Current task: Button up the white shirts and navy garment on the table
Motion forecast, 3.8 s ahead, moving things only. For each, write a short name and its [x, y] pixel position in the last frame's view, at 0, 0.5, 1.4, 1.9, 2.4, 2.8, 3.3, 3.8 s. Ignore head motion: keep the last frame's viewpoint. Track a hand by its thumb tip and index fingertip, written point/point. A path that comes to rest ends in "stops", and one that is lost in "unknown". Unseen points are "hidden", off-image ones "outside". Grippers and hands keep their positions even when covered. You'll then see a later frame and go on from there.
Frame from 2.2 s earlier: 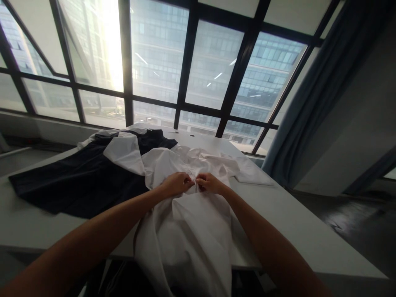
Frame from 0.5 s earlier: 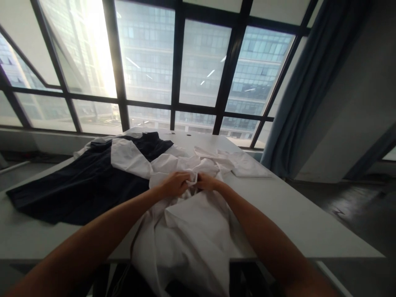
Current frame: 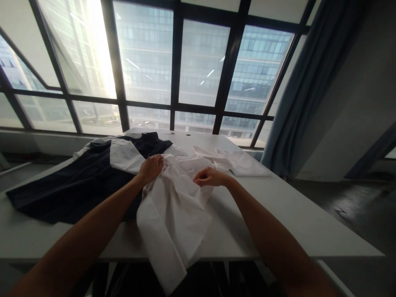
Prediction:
white long-sleeved shirt: [176, 198] [187, 193] [183, 200] [178, 203] [183, 203] stops
left hand: [162, 161]/[164, 160] [157, 155]/[158, 156] [179, 184]/[181, 180] [179, 170]/[174, 171] [185, 190]/[177, 194] [188, 184]/[185, 190] [191, 183]/[185, 187] [189, 181]/[185, 184]

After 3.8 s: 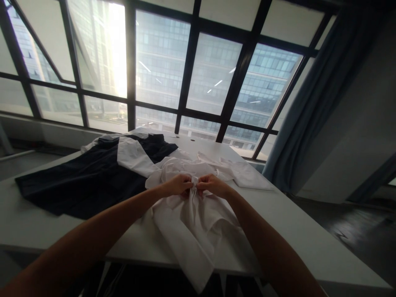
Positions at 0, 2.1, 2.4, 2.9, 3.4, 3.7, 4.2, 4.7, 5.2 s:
white long-sleeved shirt: [191, 208] [124, 144] stops
white collared shirt: [251, 176] [251, 176] [251, 176] [247, 174] [203, 173] [191, 184] [195, 189] [191, 175] [193, 199]
left hand: [195, 187]/[191, 189] [161, 171]/[162, 160] [163, 178]/[163, 169] [157, 166]/[158, 160] unknown
right hand: [194, 188]/[200, 191] [173, 162]/[179, 154] [173, 179]/[177, 168] [223, 172]/[229, 169] [204, 171]/[204, 175] [204, 182]/[205, 177] [208, 179]/[208, 177] [218, 173]/[216, 169] [212, 186]/[207, 184]

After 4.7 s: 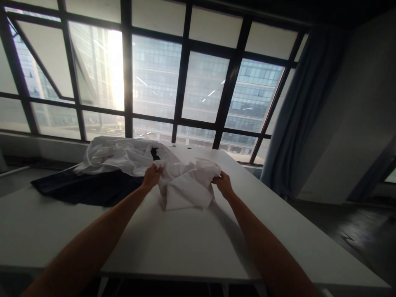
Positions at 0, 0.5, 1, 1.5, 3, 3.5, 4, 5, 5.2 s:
white collared shirt: [187, 183] [189, 207] [188, 196] [186, 193] [195, 195] [202, 211] [201, 224] [190, 237] [189, 236]
right hand: [212, 180]/[210, 175] [206, 192]/[202, 191] [216, 188]/[213, 185] unknown

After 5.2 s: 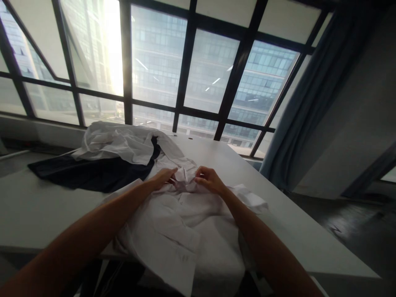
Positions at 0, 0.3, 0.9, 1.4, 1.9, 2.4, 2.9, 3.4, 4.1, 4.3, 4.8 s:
white collared shirt: [189, 224] [188, 224] [190, 222] [189, 227] [190, 226] [189, 222] [181, 206] [187, 208] [186, 204] stops
left hand: [180, 168]/[179, 177] [174, 173]/[176, 170] [181, 178]/[183, 177] [181, 194]/[181, 194] [182, 182]/[184, 180] [174, 163]/[176, 161] [174, 162]/[169, 164] [179, 190]/[178, 177] [178, 189]/[179, 187] [182, 186]/[180, 188] [184, 185]/[185, 186]
right hand: [194, 177]/[199, 179] [198, 183]/[200, 179] [208, 170]/[207, 170] [207, 186]/[205, 180] [212, 178]/[209, 174] [211, 163]/[208, 161] [205, 154]/[202, 155] [191, 185]/[196, 177] [186, 185]/[187, 187] [187, 187]/[185, 187] [188, 182]/[188, 189]

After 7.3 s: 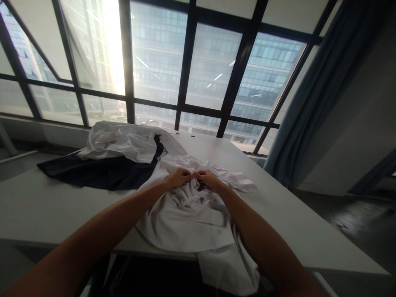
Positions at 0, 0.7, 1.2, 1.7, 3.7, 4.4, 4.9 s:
white collared shirt: [192, 208] [196, 188] [193, 175] [192, 186] [147, 148] [140, 148] [132, 144]
left hand: [196, 175]/[188, 180] [191, 172]/[189, 176] [188, 174]/[187, 178] [188, 174]/[186, 178] [145, 159]/[144, 150] [149, 163]/[150, 159] [161, 158]/[160, 162]
right hand: [192, 171]/[198, 176] [195, 172]/[195, 175] [195, 171]/[196, 178] [194, 170]/[195, 177] [171, 163]/[177, 158] [192, 155]/[192, 158] [208, 176]/[209, 178]

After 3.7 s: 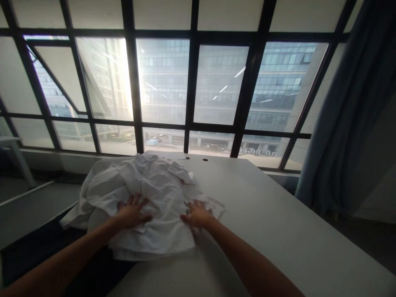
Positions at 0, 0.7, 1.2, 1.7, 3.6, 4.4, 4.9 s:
white collared shirt: [148, 205] [139, 206] [125, 213] [169, 286] [114, 195] [107, 218] [107, 218]
left hand: [148, 215]/[147, 198] [151, 231]/[153, 220] [168, 229]/[166, 232] [203, 274]/[202, 267] [127, 149]/[122, 137] [189, 250]/[188, 243] [189, 252]/[190, 245]
right hand: [182, 217]/[189, 204] [210, 203]/[210, 205] [241, 251]/[241, 250] [237, 255]/[223, 239] [182, 169]/[188, 155] [233, 257]/[231, 253] [235, 262]/[231, 255]

